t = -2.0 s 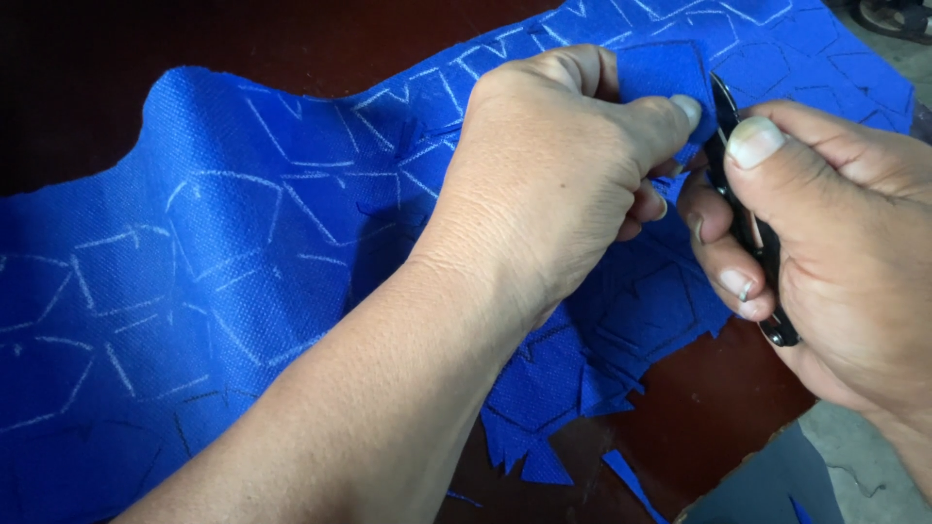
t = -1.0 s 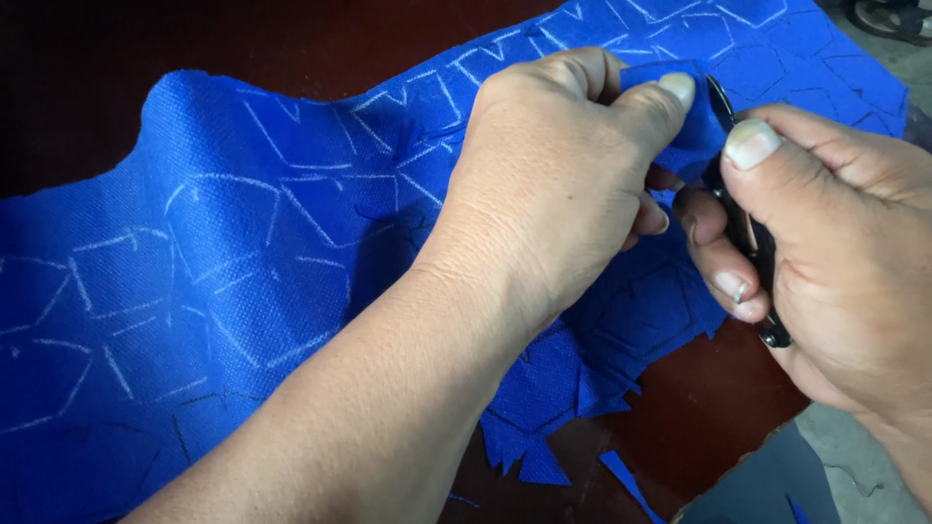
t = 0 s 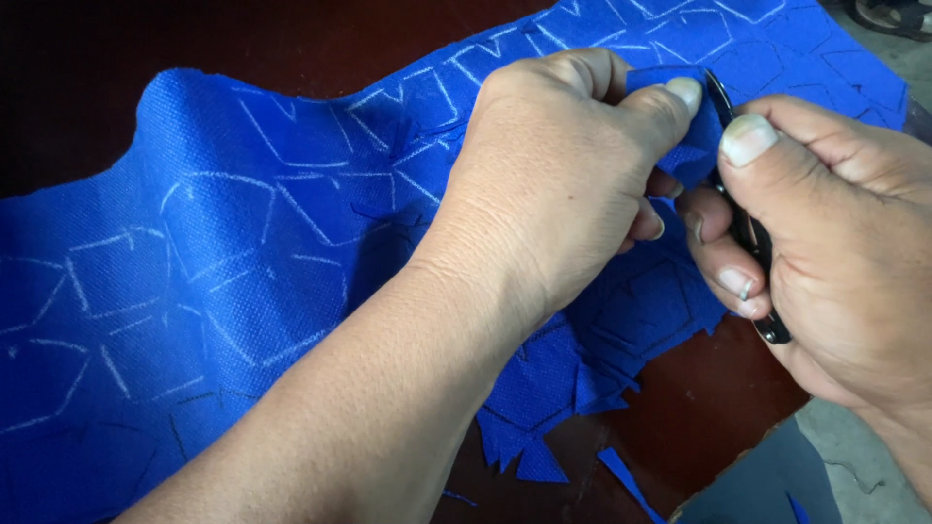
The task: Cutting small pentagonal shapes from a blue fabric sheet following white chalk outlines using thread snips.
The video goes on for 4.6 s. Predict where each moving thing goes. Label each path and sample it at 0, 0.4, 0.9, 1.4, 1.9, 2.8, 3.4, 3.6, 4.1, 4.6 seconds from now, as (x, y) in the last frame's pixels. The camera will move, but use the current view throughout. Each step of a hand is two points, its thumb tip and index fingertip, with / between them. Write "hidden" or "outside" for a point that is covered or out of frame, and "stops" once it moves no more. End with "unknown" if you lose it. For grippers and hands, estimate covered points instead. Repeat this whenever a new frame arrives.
black thread snips: (747, 221) (748, 223) (759, 203) (726, 192) (686, 114) (627, 170) (506, 176) (506, 177) (506, 167) (503, 175)
small blue fabric pentagon: (690, 119) (692, 132) (684, 116) outside hidden hidden outside outside outside outside
left hand: (690, 81)/(663, 139) (691, 86)/(664, 136) (678, 72)/(653, 124) (531, 18)/outside outside outside outside outside outside outside
right hand: (727, 120)/(729, 201) (730, 122)/(729, 206) (747, 113)/(741, 167) (751, 90)/(683, 119) (671, 105)/(639, 156) (601, 190)/(614, 146) (478, 193)/(486, 145) (476, 196)/(482, 146) (483, 189)/(484, 138) (467, 197)/(495, 154)

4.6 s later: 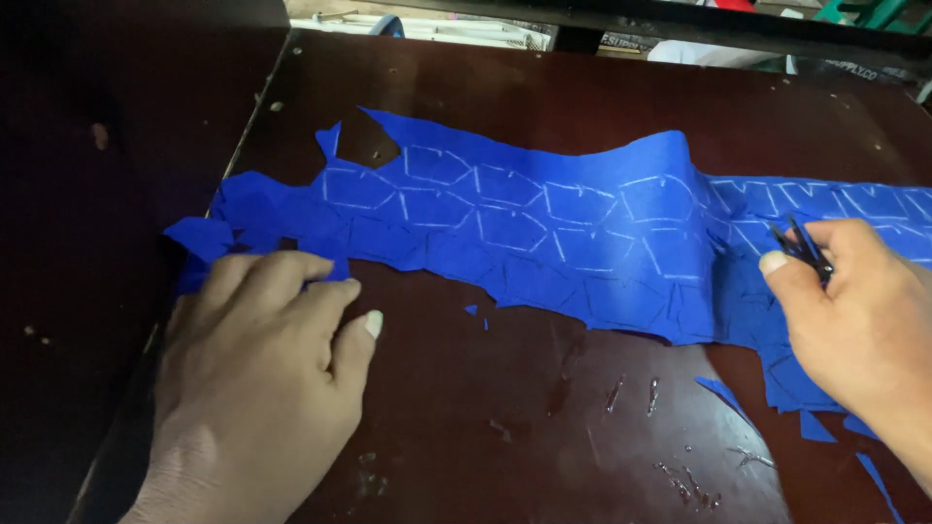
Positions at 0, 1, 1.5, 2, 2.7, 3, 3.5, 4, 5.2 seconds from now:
black thread snips: (807, 253) (812, 251) (812, 262) (819, 265) (755, 320) (756, 308) (799, 312) (786, 335) (915, 377)
blue fabric sheet with chalk outlines: (699, 250) (697, 252) (672, 249) (672, 251) (683, 251) (682, 248) (703, 244) (709, 248) (693, 258)
small blue fabric pentagon: (329, 271) (219, 313) (219, 313) (219, 313) (219, 313) (219, 313) (219, 313) (219, 313) hidden
left hand: (364, 322)/(353, 305) (584, 325)/(537, 260) (460, 270)/(426, 198) (474, 296)/(434, 207) (460, 290)/(437, 214) (457, 282)/(403, 204) (379, 250)/(322, 200) (472, 285)/(457, 250) (661, 305)/(640, 331)
right hand: (779, 254)/(797, 241) (791, 246)/(802, 258) (770, 259)/(806, 250) (782, 263)/(821, 266) (688, 315)/(732, 278) (724, 314)/(759, 307) (765, 313)/(789, 323) (749, 323)/(758, 292) (867, 352)/(877, 353)

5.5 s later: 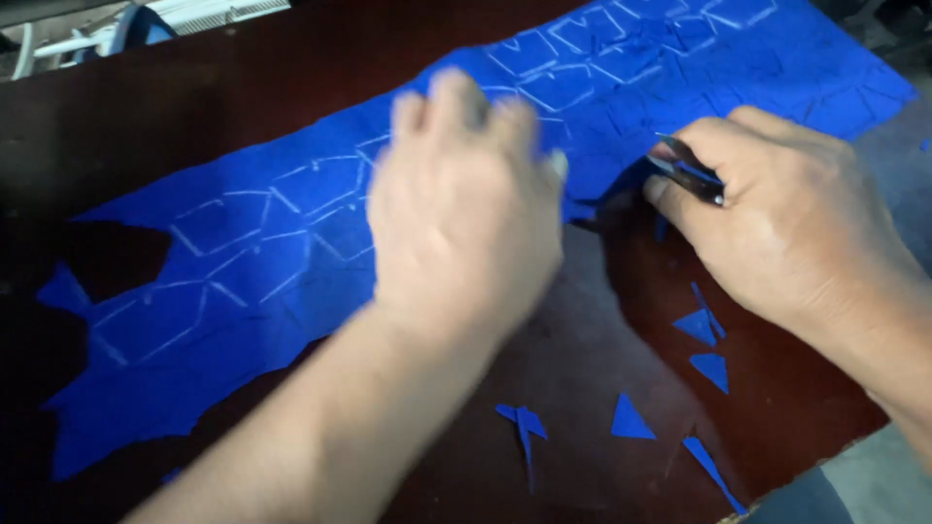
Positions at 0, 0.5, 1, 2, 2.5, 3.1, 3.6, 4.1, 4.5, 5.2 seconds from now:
black thread snips: (690, 175) (750, 174) (745, 214) (925, 244) (873, 315) (859, 289) (799, 289) (786, 284) (790, 273) (790, 260)
blue fabric sheet with chalk outlines: (546, 124) (543, 100) (561, 54) (596, 139) (583, 156) (583, 144) (597, 132) stops
left hand: (555, 150)/(514, 141) (560, 195)/(565, 200) (569, 126)/(561, 126) (772, 113)/(775, 162) (778, 110)/(764, 150) (773, 132)/(733, 150) (763, 159)/(735, 174) (752, 170)/(712, 179) (755, 160)/(710, 179) (763, 159)/(724, 184)
right hand: (659, 185)/(681, 175) (705, 166)/(712, 216) (767, 122)/(736, 104) (918, 139)/(827, 103) (903, 203)/(801, 215) (875, 211)/(790, 222) (816, 221)/(750, 260) (798, 217)/(723, 232) (792, 208)/(767, 257) (790, 190)/(768, 242)

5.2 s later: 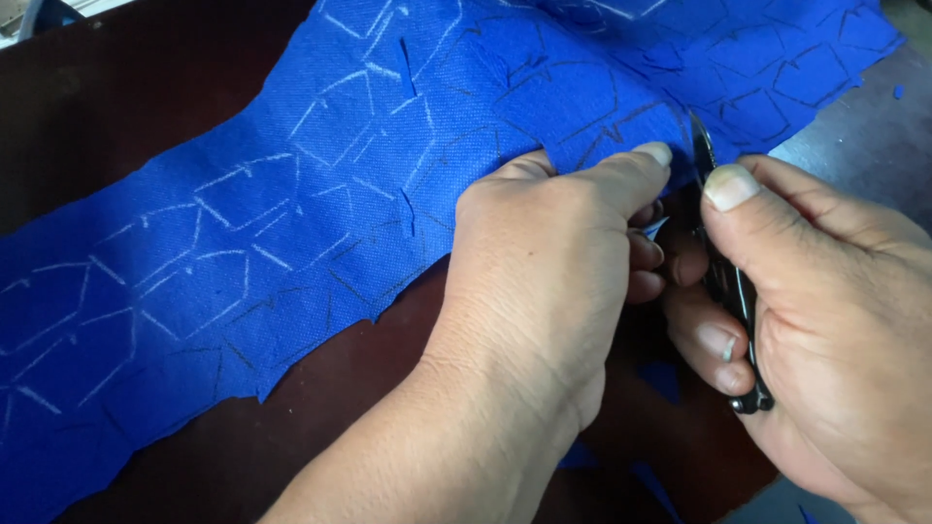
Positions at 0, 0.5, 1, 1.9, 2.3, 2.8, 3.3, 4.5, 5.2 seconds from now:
black thread snips: (728, 269) (727, 269) (722, 261) (727, 257) (722, 242) (712, 241) (892, 148) (584, 80) (558, 64)
blue fabric sheet with chalk outlines: (444, 138) (447, 133) (437, 138) (439, 146) (437, 143) (440, 147) (440, 146) outside outside
left hand: (662, 145)/(619, 185) (642, 138)/(609, 205) (645, 145)/(619, 190) (645, 148)/(616, 198) (648, 153)/(621, 205) (646, 162)/(628, 202) (623, 177)/(617, 185) outside outside
right hand: (716, 179)/(697, 248) (716, 179)/(704, 240) (715, 170)/(696, 231) (709, 164)/(708, 223) (712, 150)/(695, 210) (701, 147)/(690, 219) (796, 151)/(834, 240) outside/(527, 32) outside/(499, 40)

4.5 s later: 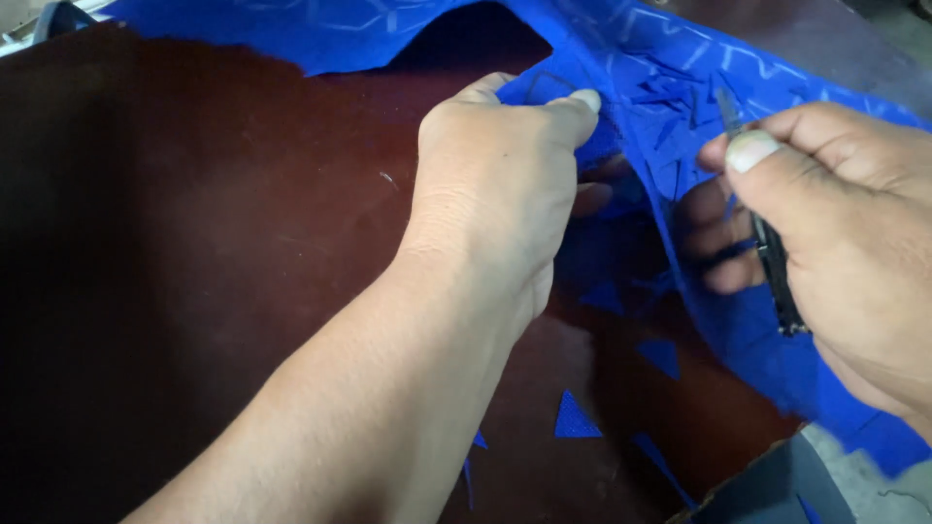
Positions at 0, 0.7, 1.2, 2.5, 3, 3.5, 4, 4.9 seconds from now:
black thread snips: (765, 233) (739, 212) (724, 234) (713, 232) (709, 217) (690, 219) (745, 191) (780, 195)
blue fabric sheet with chalk outlines: (641, 80) (662, 80) (674, 110) (664, 99) (650, 82) (655, 76) (697, 73) (730, 61)
left hand: (588, 94)/(582, 92) (526, 22)/(569, 48) (598, 81)/(594, 113) (591, 94)/(570, 125) (591, 77)/(578, 106) (598, 79)/(571, 103) (662, 89)/(643, 103) (681, 86)/(674, 99)
right hand: (738, 140)/(698, 162) (712, 133)/(666, 164) (696, 157)/(646, 182) (671, 145)/(636, 204) (663, 139)/(614, 201) (676, 113)/(625, 175) (732, 117)/(697, 170) (766, 110)/(720, 174)

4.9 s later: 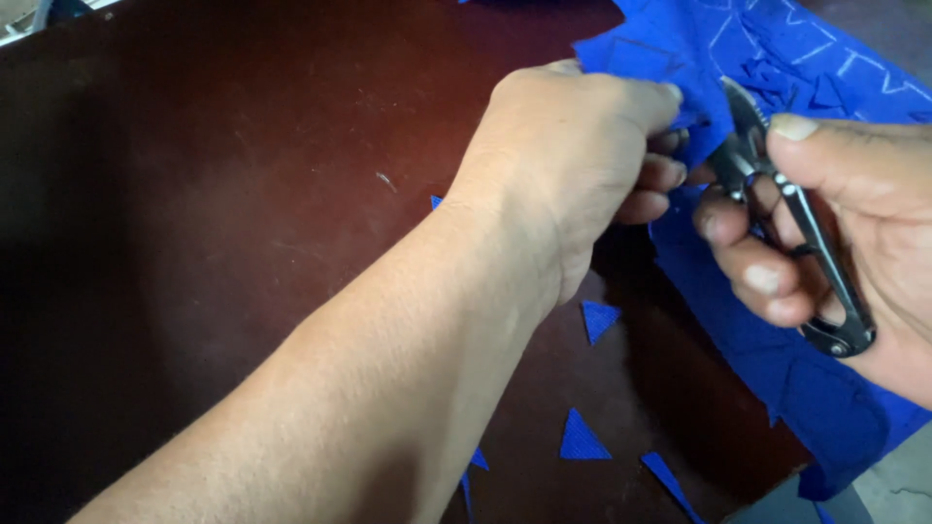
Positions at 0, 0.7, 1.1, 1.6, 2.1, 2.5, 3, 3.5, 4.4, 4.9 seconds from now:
black thread snips: (786, 221) (774, 235) (758, 227) (795, 207) (793, 219) (787, 225) (798, 221) (799, 216) stops
left hand: (666, 99)/(660, 112) (649, 91)/(672, 99) (641, 98)/(659, 96) (632, 112)/(661, 118) (632, 107)/(634, 106) (618, 118)/(626, 119) (623, 107)/(627, 128) (638, 110)/(633, 124) (629, 113)/(632, 133) (635, 113)/(633, 135)
right hand: (775, 127)/(722, 194) (769, 124)/(716, 188) (773, 122)/(748, 207) (739, 116)/(709, 183) (747, 129)/(715, 206) (757, 132)/(697, 196) (751, 134)/(706, 197) (757, 133)/(705, 185) (751, 131)/(702, 186) (751, 136)/(702, 188)

